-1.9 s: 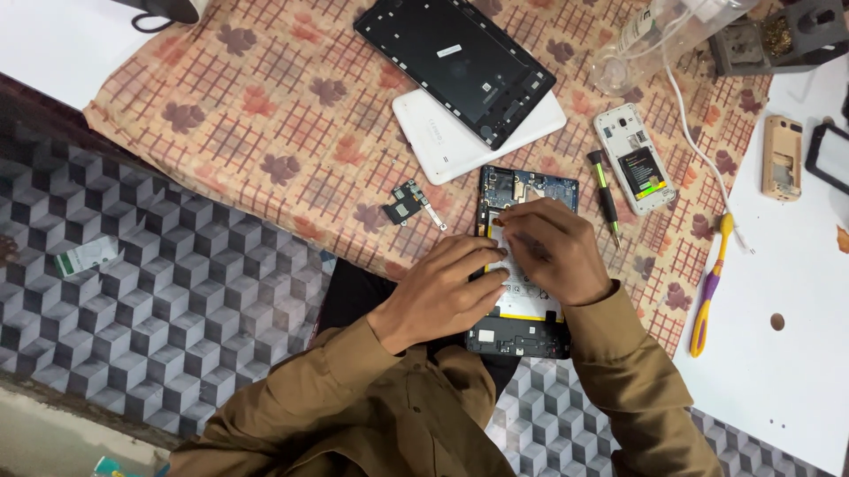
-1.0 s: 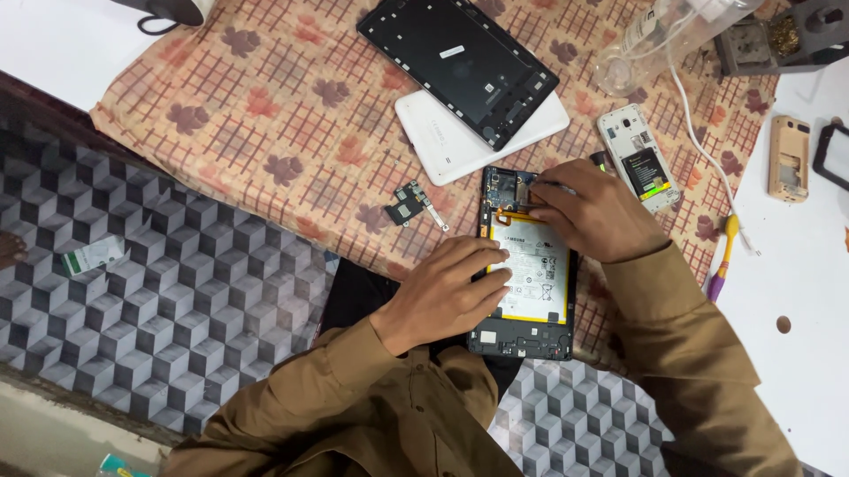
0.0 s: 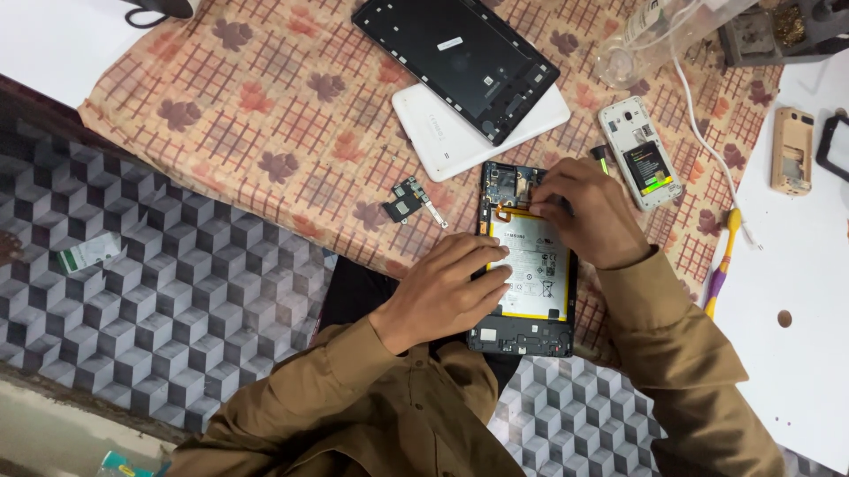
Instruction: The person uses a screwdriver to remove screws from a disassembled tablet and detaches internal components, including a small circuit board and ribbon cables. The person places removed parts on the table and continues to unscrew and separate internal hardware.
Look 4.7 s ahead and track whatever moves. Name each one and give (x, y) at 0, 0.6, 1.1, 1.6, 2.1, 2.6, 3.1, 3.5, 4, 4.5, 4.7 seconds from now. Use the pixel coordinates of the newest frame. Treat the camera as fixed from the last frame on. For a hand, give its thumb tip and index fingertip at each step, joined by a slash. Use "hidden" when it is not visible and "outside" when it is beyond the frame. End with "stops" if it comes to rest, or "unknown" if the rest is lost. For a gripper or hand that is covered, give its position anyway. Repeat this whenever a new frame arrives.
yellow and purple toothbrush: (719, 277) (719, 277) (719, 277) (719, 277) (719, 277) (719, 277) (719, 277) (719, 277) (732, 241) (671, 267) (609, 241)
left hand: (504, 288)/(504, 272) (504, 290)/(504, 274) (505, 290)/(505, 274) (504, 289)/(505, 274) (505, 290)/(504, 275) (513, 260)/(525, 222) (519, 259)/(526, 213) (540, 277)/(528, 220) (537, 272)/(526, 227) stops
right hand: (542, 211)/(538, 198) (544, 217)/(540, 206) (535, 211)/(532, 200) (530, 207)/(527, 199) (534, 210)/(531, 201) (549, 228)/(535, 214) (556, 232)/(542, 218) (596, 236)/(599, 211) (720, 252)/(747, 226) (643, 242)/(627, 219) (589, 242)/(562, 215)

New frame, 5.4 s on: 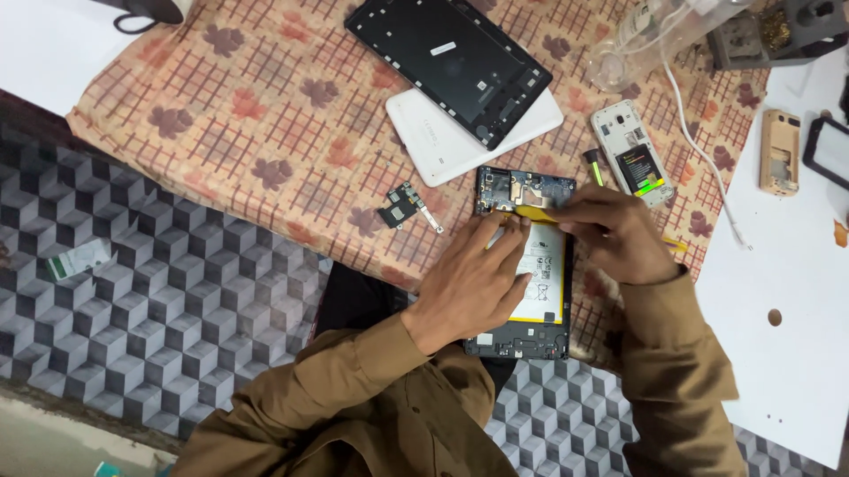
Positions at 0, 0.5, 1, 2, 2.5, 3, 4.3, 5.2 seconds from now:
yellow and purple toothbrush: (601, 229) (606, 224) (609, 228) (609, 230) (710, 243) (690, 242) stops
left hand: (529, 279)/(516, 233) (528, 281)/(518, 232) (527, 282)/(517, 232) (519, 274)/(512, 243) (515, 275)/(511, 255) stops
right hand: (577, 228)/(551, 210) (584, 225)/(551, 207) (588, 228)/(555, 212) (592, 238)/(555, 214) (699, 225)/(705, 211) (677, 229)/(693, 203) (584, 223)/(561, 184) (561, 215)/(554, 181)

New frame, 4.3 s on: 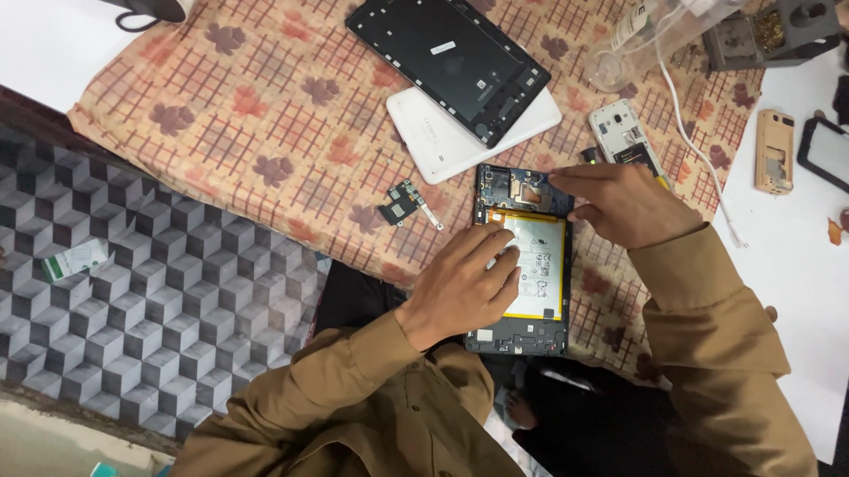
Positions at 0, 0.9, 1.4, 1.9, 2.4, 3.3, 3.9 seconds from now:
blue tablet circuit board: (537, 189) (539, 189) (541, 187) (540, 188) (528, 182) (512, 185) (505, 186)
right hand: (579, 219)/(557, 180) (557, 211)/(550, 176) (541, 207)/(537, 178) (542, 214)/(542, 180) (507, 198)/(502, 161) (498, 184)/(494, 167) (498, 178)/(501, 171)

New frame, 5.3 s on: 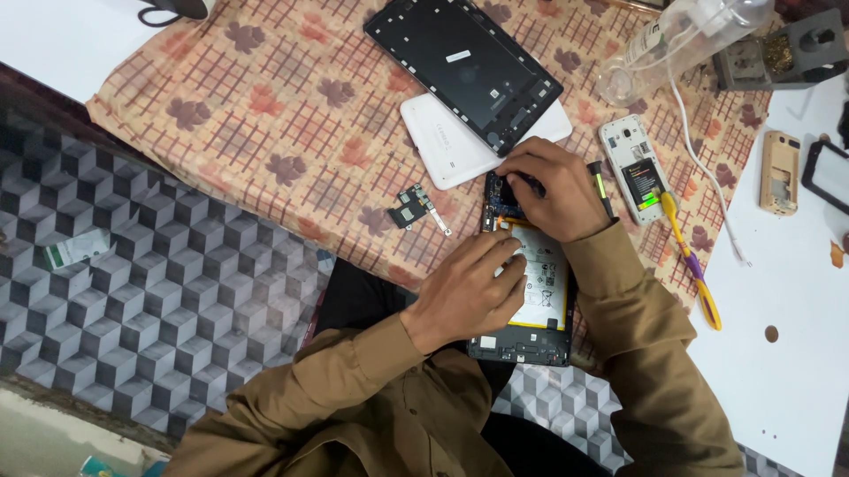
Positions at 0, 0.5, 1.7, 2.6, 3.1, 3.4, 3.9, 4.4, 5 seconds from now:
blue tablet circuit board: (516, 192) (517, 190) (512, 189) (519, 190) (520, 193) (518, 193) (519, 195) (538, 204) (539, 205)
left hand: (518, 282)/(516, 263) (518, 282)/(515, 261) (517, 282)/(515, 261) (495, 242)/(479, 203) (494, 247)/(479, 202) (494, 248)/(480, 197) (498, 246)/(480, 198) (507, 259)/(505, 213) (496, 260)/(516, 225)
right hand: (511, 177)/(504, 168) (501, 170)/(507, 165) (491, 176)/(502, 168) (499, 174)/(501, 168) (497, 181)/(500, 175) (497, 181)/(501, 174) (500, 184)/(504, 178) (555, 231)/(551, 211) (575, 246)/(559, 225)

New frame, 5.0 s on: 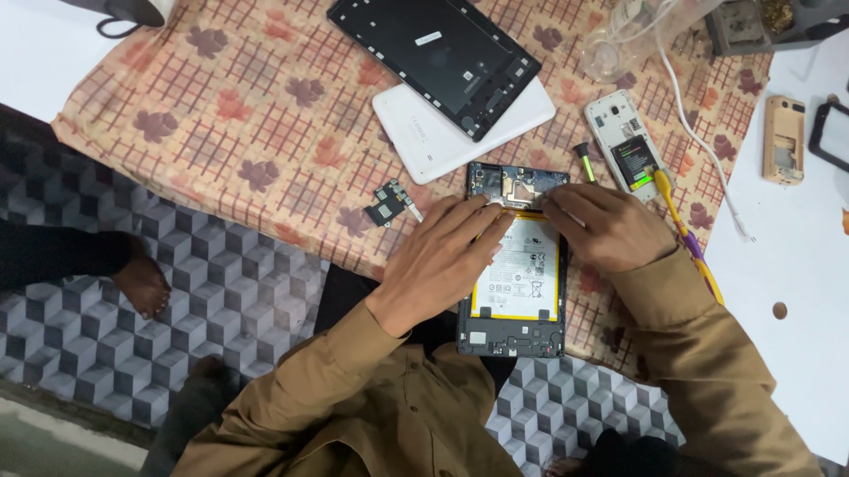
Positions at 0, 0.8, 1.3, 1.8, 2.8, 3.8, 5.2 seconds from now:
black and green screwdriver: (586, 164) (586, 164) (586, 164) (586, 164) (610, 178) (643, 157) (611, 154)
right hand: (570, 228)/(552, 207) (553, 187)/(554, 172) (585, 190)/(574, 171) (586, 189)/(575, 173) (592, 192)/(580, 141) (606, 192)/(687, 156) (576, 202)/(636, 171)

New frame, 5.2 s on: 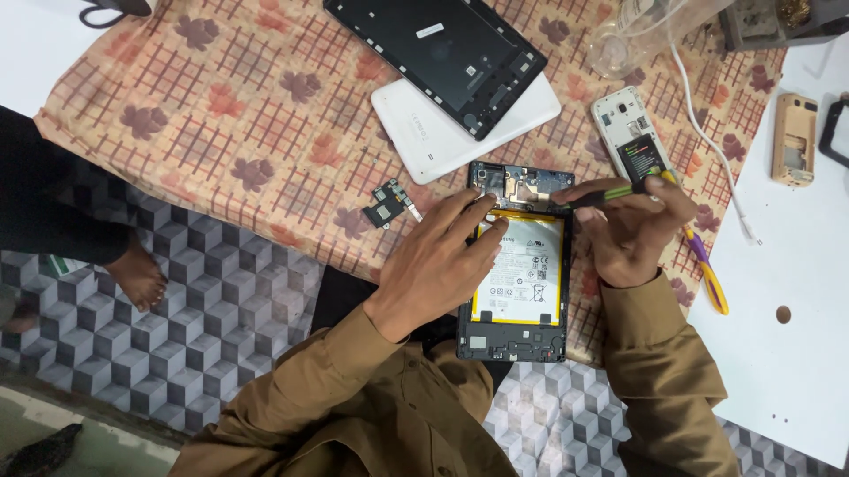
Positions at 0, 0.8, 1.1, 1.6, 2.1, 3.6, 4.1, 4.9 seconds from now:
black and green screwdriver: (609, 193) (607, 188) (605, 186) (606, 188) (606, 188) (622, 187) (637, 180) (645, 183)
left hand: (494, 252)/(499, 221) (492, 249)/(497, 220) (491, 250)/(496, 221) (491, 250)/(496, 221) (494, 249)/(497, 220) (493, 249)/(505, 212) (553, 224)/(548, 198) (372, 151)/(372, 136)
right hand: (578, 203)/(642, 173) (579, 205)/(653, 169) (571, 202)/(646, 166) (563, 218)/(639, 174) (568, 199)/(656, 163) (586, 198)/(679, 173) (594, 193)/(704, 160) (610, 190)/(723, 164)

